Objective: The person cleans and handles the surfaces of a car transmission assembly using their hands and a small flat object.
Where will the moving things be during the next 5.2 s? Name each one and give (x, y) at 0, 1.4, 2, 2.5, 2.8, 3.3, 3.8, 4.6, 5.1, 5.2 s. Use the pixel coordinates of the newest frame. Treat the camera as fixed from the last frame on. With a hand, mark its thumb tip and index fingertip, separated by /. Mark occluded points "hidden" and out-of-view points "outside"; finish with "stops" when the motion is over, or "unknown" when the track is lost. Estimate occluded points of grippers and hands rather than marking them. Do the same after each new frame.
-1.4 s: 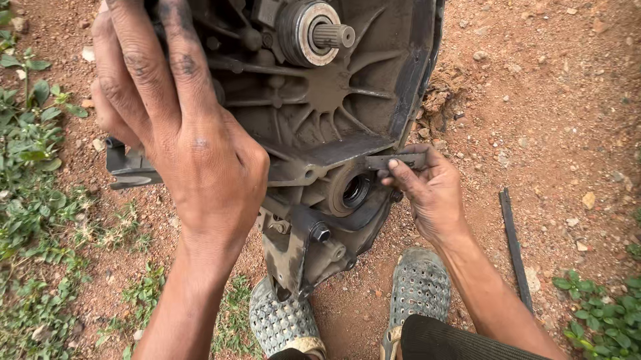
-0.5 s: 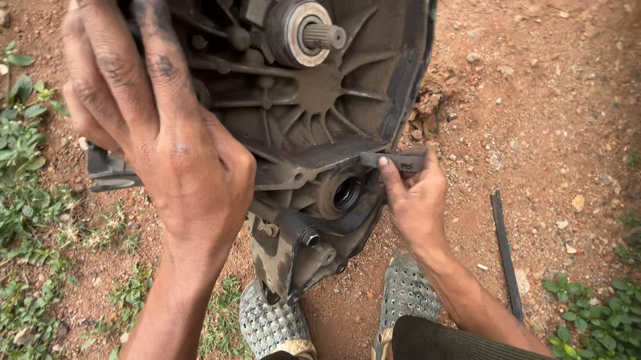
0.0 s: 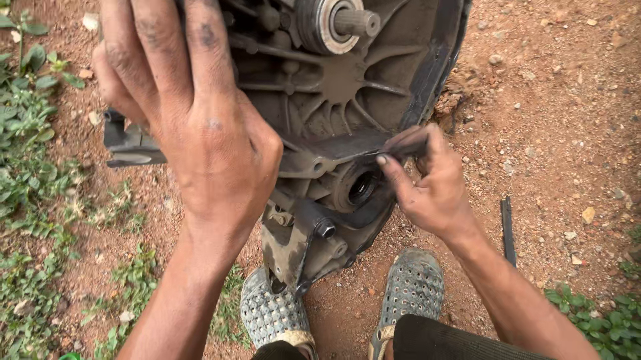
small flat metal scraper blade: (395, 152) (393, 161) (396, 160) (400, 178) (401, 176) (381, 154) (352, 189) (350, 204) (367, 208) (372, 207)
grey metal car transmission housing: (329, 115) (327, 120) (329, 122) (328, 126) (327, 126) (313, 130) (312, 130) (315, 128) (323, 122) (328, 121)
left hand: (203, 87)/outside (207, 91)/outside (207, 96)/(193, 5) (197, 96)/outside (196, 99)/outside (202, 103)/(192, 5) (200, 100)/(198, 8) (204, 97)/(200, 8) (199, 98)/(200, 5) (203, 100)/(205, 5)
right hand: (372, 169)/(385, 154) (395, 170)/(401, 157) (394, 176)/(401, 164) (393, 182)/(403, 173) (393, 186)/(403, 179) (376, 166)/(385, 154) (349, 204)/(361, 194) (368, 212)/(371, 204) (368, 216)/(380, 205) (373, 214)/(388, 205)

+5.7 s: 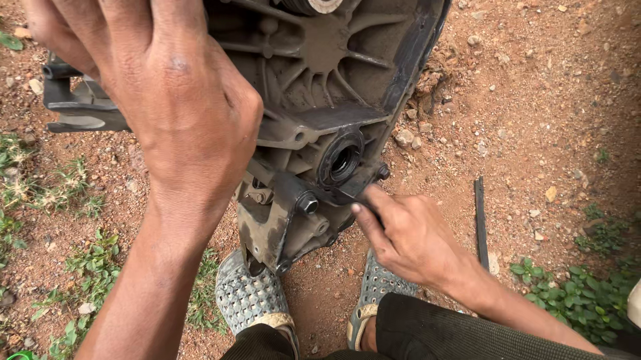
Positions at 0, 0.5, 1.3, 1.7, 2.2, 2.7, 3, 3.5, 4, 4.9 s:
small flat metal scraper blade: (359, 203) (397, 173) (373, 184) (368, 178) (341, 212) (333, 202) (339, 201) (353, 195) (384, 164) (359, 170)
grey metal car transmission housing: (312, 88) (311, 92) (287, 85) (293, 71) (298, 70) (310, 53) (314, 54) (308, 56) (304, 61) (293, 58)
left hand: (174, 53)/outside (157, 65)/outside (181, 48)/outside (185, 45)/outside (174, 52)/outside (186, 59)/outside (180, 56)/outside (178, 50)/outside (164, 51)/outside (158, 54)/outside
right hand: (370, 208)/(372, 212) (397, 177)/(400, 195) (376, 184)/(389, 213) (356, 181)/(377, 211) (353, 204)/(354, 226) (347, 200)/(344, 223) (353, 192)/(353, 218) (357, 190)/(367, 215) (384, 172)/(390, 197) (370, 169)/(380, 195)

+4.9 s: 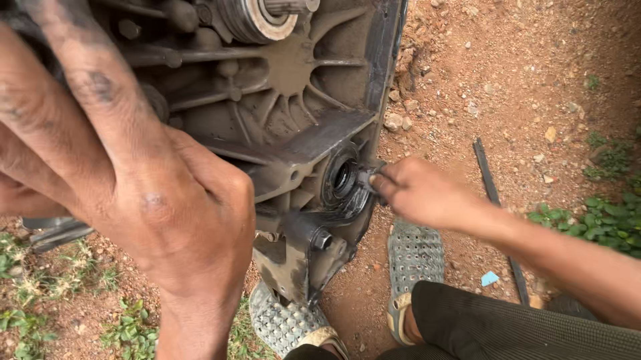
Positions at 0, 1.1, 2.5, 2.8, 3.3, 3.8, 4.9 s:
small flat metal scraper blade: (371, 181) (371, 154) (372, 133) (358, 152) (357, 171) (376, 137) (407, 140)
grey metal car transmission housing: (284, 110) (288, 121) (295, 117) (297, 120) (275, 130) (287, 124) (293, 120)
left hand: (138, 149)/(70, 22) (142, 133)/(93, 18) (149, 139)/(105, 25) (154, 140)/(120, 33) (154, 136)/(126, 54) (159, 135)/(126, 37) (127, 141)/(76, 21)
right hand: (382, 178)/(398, 202) (379, 162)/(374, 152) (360, 148)/(363, 143) (355, 164)/(353, 149) (353, 183)/(351, 176) (365, 151)/(366, 144) (425, 142)/(407, 127)

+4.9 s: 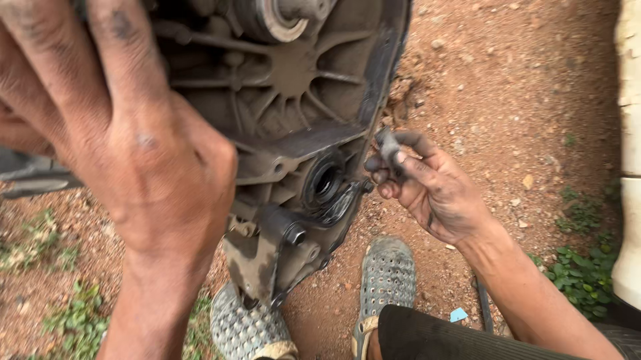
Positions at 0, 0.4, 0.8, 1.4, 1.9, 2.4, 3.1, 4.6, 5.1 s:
small flat metal scraper blade: (391, 152) (397, 94) (408, 103) (358, 158) (353, 172) (352, 172) (356, 172) (344, 194) (339, 201)
left hand: (124, 102)/outside (126, 109)/(105, 2) (126, 100)/outside (138, 112)/(129, 19) (150, 109)/(137, 23) (153, 108)/(154, 37) (162, 106)/(161, 56) (155, 111)/(154, 54) (152, 111)/(146, 54)
right hand: (407, 156)/(392, 140) (402, 111)/(382, 88) (419, 111)/(413, 108) (362, 171)/(360, 160) (364, 185)/(363, 174) (356, 178)/(361, 171) (361, 179)/(362, 178) (353, 196)/(354, 219) (347, 203)/(352, 226)

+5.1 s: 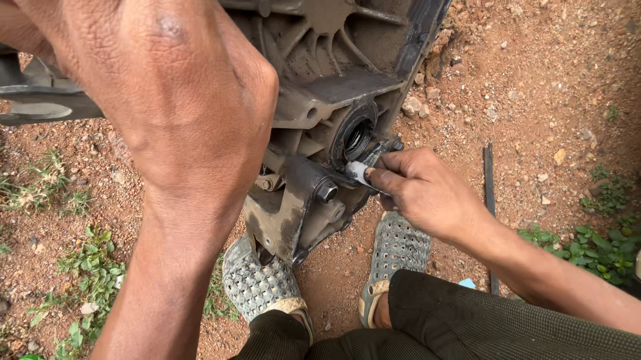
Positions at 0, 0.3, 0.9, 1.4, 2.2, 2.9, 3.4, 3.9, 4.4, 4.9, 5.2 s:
small flat metal scraper blade: (363, 174) (353, 157) (354, 169) (363, 169) (365, 177) (391, 167) (373, 173) (377, 170) (372, 203) (379, 184) (405, 148)
grey metal car transmission housing: (317, 60) (316, 61) (306, 78) (310, 75) (314, 72) (326, 45) (328, 30) (320, 29) (330, 45) (326, 43) (324, 47)
left hand: (159, 48)/outside (154, 47)/outside (150, 44)/outside (146, 45)/outside (143, 41)/outside (145, 39)/outside (147, 33)/outside (142, 30)/outside (130, 37)/outside (119, 42)/outside (121, 34)/outside
right hand: (372, 177)/(374, 202) (365, 157)/(361, 183) (360, 179)/(370, 191) (365, 178)/(370, 177) (372, 180)/(382, 184) (390, 181)/(393, 193) (374, 174)/(384, 194) (376, 182)/(380, 203) (379, 194)/(378, 202) (386, 177)/(385, 188) (402, 151)/(402, 162)

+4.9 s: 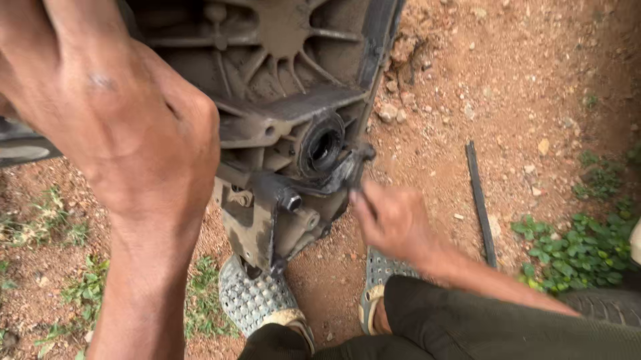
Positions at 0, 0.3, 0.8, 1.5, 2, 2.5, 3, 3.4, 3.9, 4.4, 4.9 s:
small flat metal scraper blade: (359, 193) (379, 157) (368, 151) (364, 145) (368, 116) (379, 89) (388, 95) (345, 101) (319, 96) hidden hidden
grey metal car transmission housing: (278, 75) (276, 79) (274, 78) (274, 76) (270, 82) (266, 83) (264, 82) (264, 60) (240, 44) outside outside
left hand: (103, 94)/outside (104, 88)/outside (102, 86)/outside (109, 88)/outside (109, 85)/outside (106, 81)/outside (104, 57)/outside (121, 55)/outside (115, 44)/outside (224, 7)/outside (203, 11)/outside
right hand: (363, 186)/(365, 197) (376, 160)/(379, 170) (380, 153)/(390, 160) (378, 151)/(387, 151) (374, 127)/(393, 137) (376, 102)/(389, 127) (385, 111)/(395, 121) (363, 104)/(358, 94) (335, 95)/(333, 90) (192, 26)/outside (176, 22)/outside

